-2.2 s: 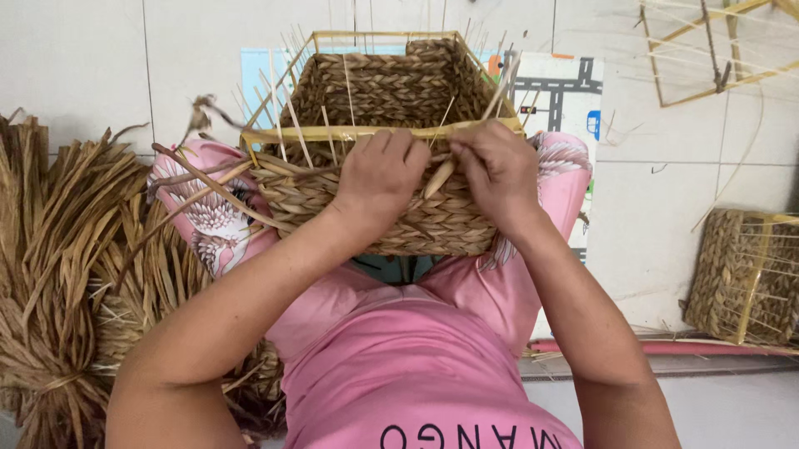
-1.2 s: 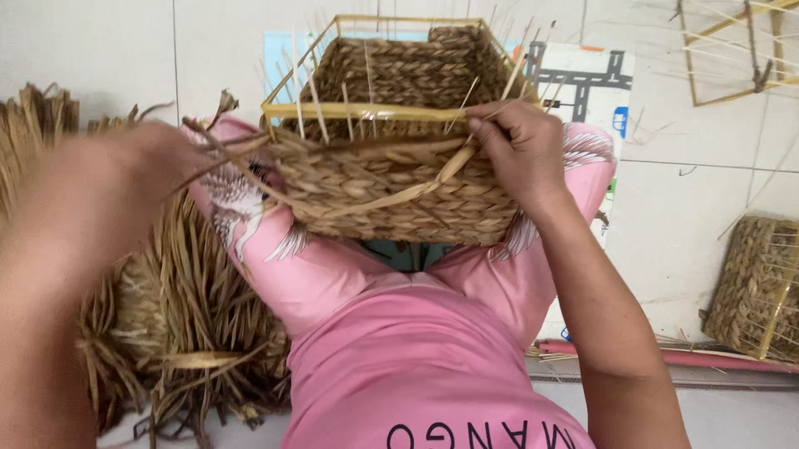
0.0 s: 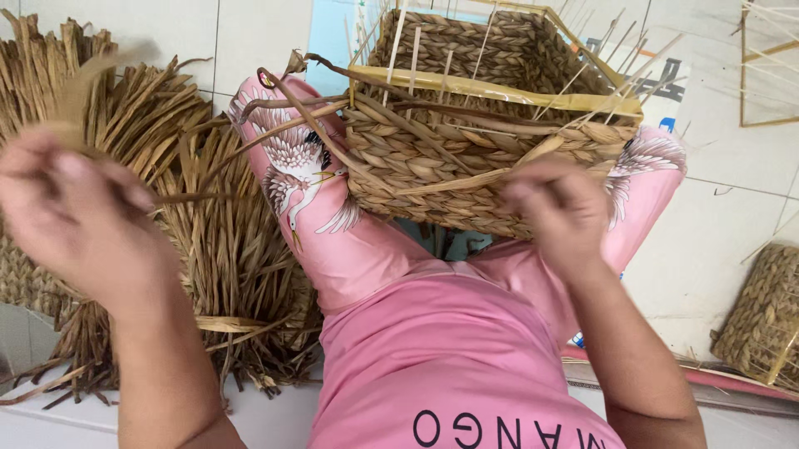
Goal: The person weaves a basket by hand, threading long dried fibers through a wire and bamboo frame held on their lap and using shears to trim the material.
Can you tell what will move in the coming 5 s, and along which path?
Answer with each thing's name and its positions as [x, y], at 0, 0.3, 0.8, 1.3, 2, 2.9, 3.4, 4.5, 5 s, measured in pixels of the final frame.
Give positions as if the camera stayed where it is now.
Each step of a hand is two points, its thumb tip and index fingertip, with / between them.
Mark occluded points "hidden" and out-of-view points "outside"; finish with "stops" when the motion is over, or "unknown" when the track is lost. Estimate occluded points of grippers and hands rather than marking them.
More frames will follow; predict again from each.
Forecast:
woven basket with yellow frame: [484, 125] [484, 125] [484, 125] [477, 115] [464, 114] [465, 117] [469, 123] [471, 117] [475, 124]
flat tan fiber strand: [94, 125] [457, 241] [473, 162] [406, 135] [396, 146] [379, 143] [392, 151] hidden hidden
long fiber strand with dark curled tip: [424, 109] [424, 109] [424, 109] [394, 107] [391, 118] [369, 127] [334, 37] [394, 174] [430, 190]
left hand: [94, 162]/[98, 154] [402, 271]/[411, 255] [372, 163]/[377, 117] [533, 149]/[530, 138] [528, 135]/[525, 125] [497, 118]/[496, 112] [261, 41]/[243, 1] [528, 150]/[540, 129] [525, 131]/[526, 113]
right hand: [517, 184]/[518, 181] [471, 230]/[476, 231] [591, 155]/[589, 148] [580, 144]/[582, 140] [555, 111]/[558, 108] [545, 128]/[561, 121] [525, 140]/[535, 128] [535, 144]/[548, 133] [537, 164]/[550, 145]

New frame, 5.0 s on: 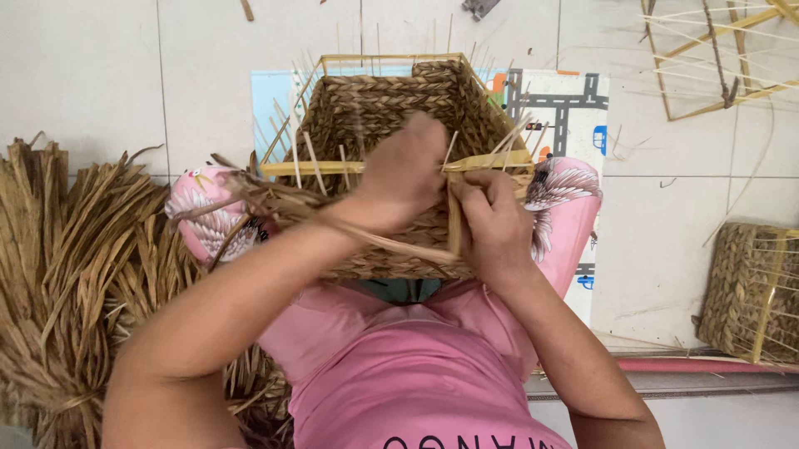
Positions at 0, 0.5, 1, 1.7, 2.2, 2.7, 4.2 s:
flat tan fiber strand: hidden [350, 234] [347, 238] [347, 238] [347, 238] [347, 238] [577, 206]
long fiber strand with dark curled tip: [368, 237] [341, 184] [569, 241] [407, 117] [366, 125] [314, 150] [281, 156]
left hand: [441, 168]/[438, 152] [427, 165]/[424, 170] [423, 152]/[424, 153] [368, 112]/[356, 117] [423, 164]/[434, 153] [397, 167]/[408, 174] [416, 197]/[414, 183]
right hand: [455, 198]/[457, 181] [443, 203]/[447, 184] [475, 187]/[481, 195] [487, 194]/[487, 194] [447, 188]/[482, 144] [469, 184]/[491, 165] [728, 226]/[655, 225]

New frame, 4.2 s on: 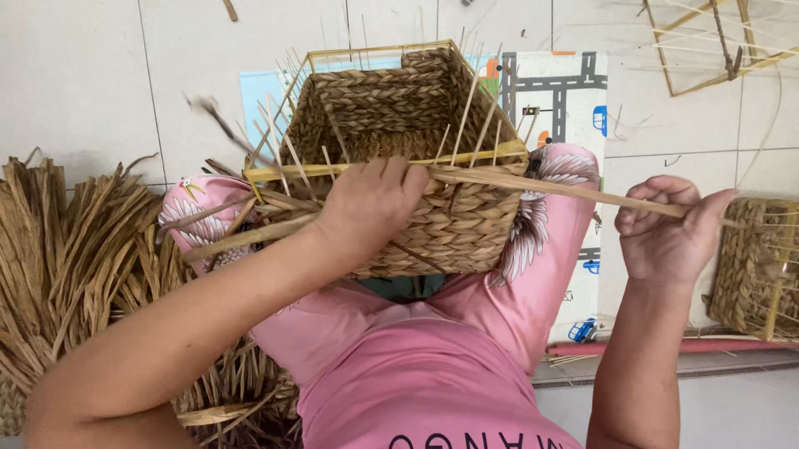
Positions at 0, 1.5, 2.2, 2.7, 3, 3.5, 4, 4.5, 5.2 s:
woven basket with yellow frame: [387, 162] [394, 146] [397, 133] [397, 152] [393, 157] [392, 166] [395, 164] [393, 159] [386, 160]
flat tan fiber strand: [574, 192] [558, 182] [565, 156] [568, 175] [587, 205] [564, 231] hidden hidden [503, 233]
long fiber strand with dark curled tip: [268, 162] hidden [392, 68] [415, 95] [415, 95] [415, 95] [415, 95] [415, 95] [459, 143]
left hand: [409, 194]/[406, 180] [411, 172]/[398, 154] [396, 32]/[386, 27] [454, 178]/[458, 184] [458, 161]/[460, 169] [473, 127]/[449, 169] [484, 117]/[474, 160] [440, 158]/[438, 155] [429, 149]/[432, 142]
right hand: [738, 201]/[661, 204] [433, 191]/[471, 155] [430, 186]/[471, 153] [429, 195]/[469, 155] [484, 202]/[497, 194] [456, 218]/[467, 215] [476, 191]/[467, 175] [459, 181]/[465, 159] [451, 183]/[461, 168]

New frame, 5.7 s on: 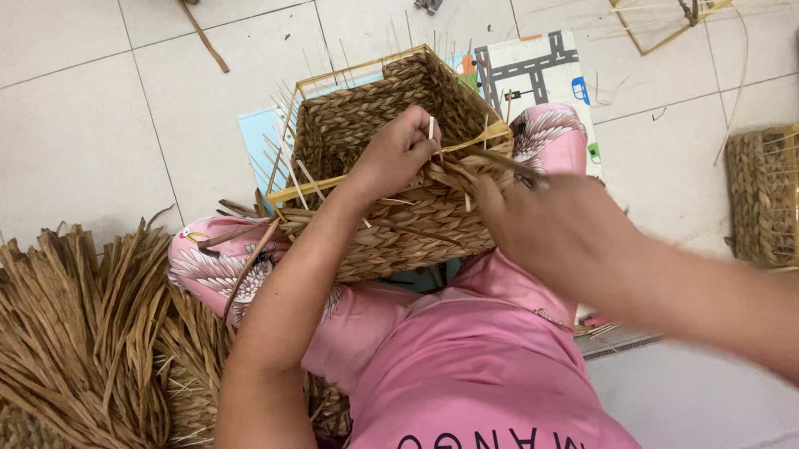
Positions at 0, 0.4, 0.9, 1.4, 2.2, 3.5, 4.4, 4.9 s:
flat tan fiber strand: [534, 206] [534, 206] [534, 206] [534, 206] [534, 206] [528, 205] [570, 185] [559, 220]
long fiber strand with dark curled tip: [493, 156] [494, 113] [457, 87] [471, 131] [410, 97] [544, 168] [534, 116] [530, 142]
left hand: [435, 144]/[431, 138] [436, 144]/[432, 138] [430, 148]/[429, 139] [432, 151]/[432, 131] [427, 157]/[440, 128] [442, 160]/[454, 147] [437, 154]/[435, 147] [438, 145]/[438, 142]

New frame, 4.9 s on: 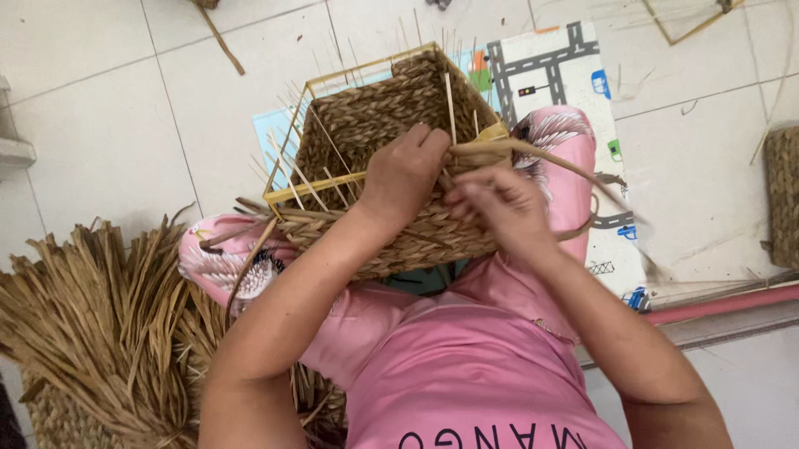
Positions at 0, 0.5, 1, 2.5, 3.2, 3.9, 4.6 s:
flat tan fiber strand: [556, 236] [501, 217] hidden [504, 237] [507, 214] [509, 192] [445, 219]
long fiber strand with dark curled tip: [537, 151] [505, 169] [491, 155] [499, 166] [556, 82] [505, 146] [483, 140]
left hand: [440, 154]/[440, 150] [440, 152]/[436, 145] [451, 166]/[456, 156] [458, 149]/[451, 137] [456, 157]/[450, 152] [462, 143]/[462, 141] [370, 174]/[368, 177]
right hand: [475, 182]/[465, 182] [501, 167]/[508, 158] [512, 145]/[513, 132] [494, 173]/[499, 162] [480, 148]/[467, 132] [516, 146]/[514, 136] [573, 216]/[573, 213]

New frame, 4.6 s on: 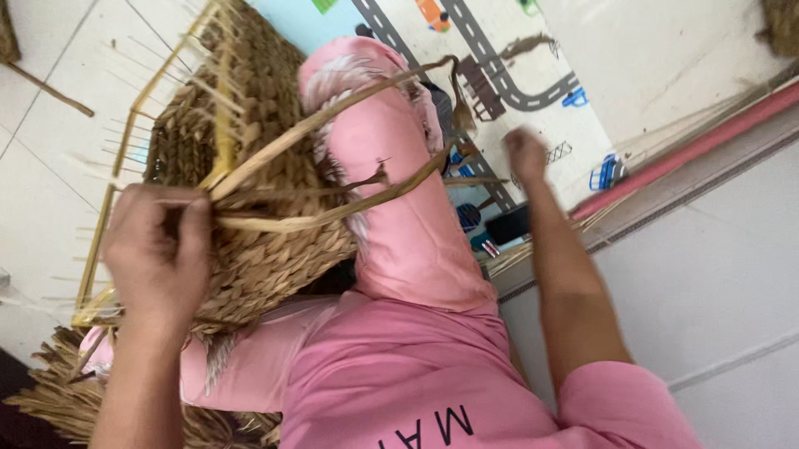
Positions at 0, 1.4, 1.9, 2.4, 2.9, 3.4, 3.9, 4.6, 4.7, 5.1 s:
woven basket with yellow frame: [218, 175] [198, 158] [194, 133] [171, 158] [180, 221] [185, 216] [202, 224] [189, 222] [188, 222] [188, 230]
shears with red and green handles: hidden [381, 208] [395, 232] [399, 182] [487, 96] [548, 173] [510, 211] [542, 200] [509, 259] [401, 251]
flat tan fiber strand: [318, 220] [241, 118] [231, 164] [213, 161] [267, 189] [295, 215] [293, 218] [294, 219] stops
long fiber strand with dark curled tip: [331, 110] hidden [260, 39] [236, 29] [278, 85] [352, 115] [335, 138] [365, 130] [354, 132] [359, 135]
left hand: [196, 203]/[193, 207] [108, 92]/[104, 90] [94, 102]/[91, 107] [84, 118]/[82, 125] [163, 152]/[162, 165] [217, 182]/[209, 187] [232, 182]/[225, 187] [237, 186]/[228, 190] [239, 183]/[230, 187] [251, 189]/[239, 193]
right hand: [508, 136]/[507, 133] [402, 203]/[404, 203] [405, 231]/[392, 228] [422, 188]/[427, 180] [503, 160]/[526, 58] [546, 236]/[542, 171] [506, 268]/[524, 203] [521, 269]/[539, 212] [507, 327]/[500, 238] [416, 301]/[411, 248]

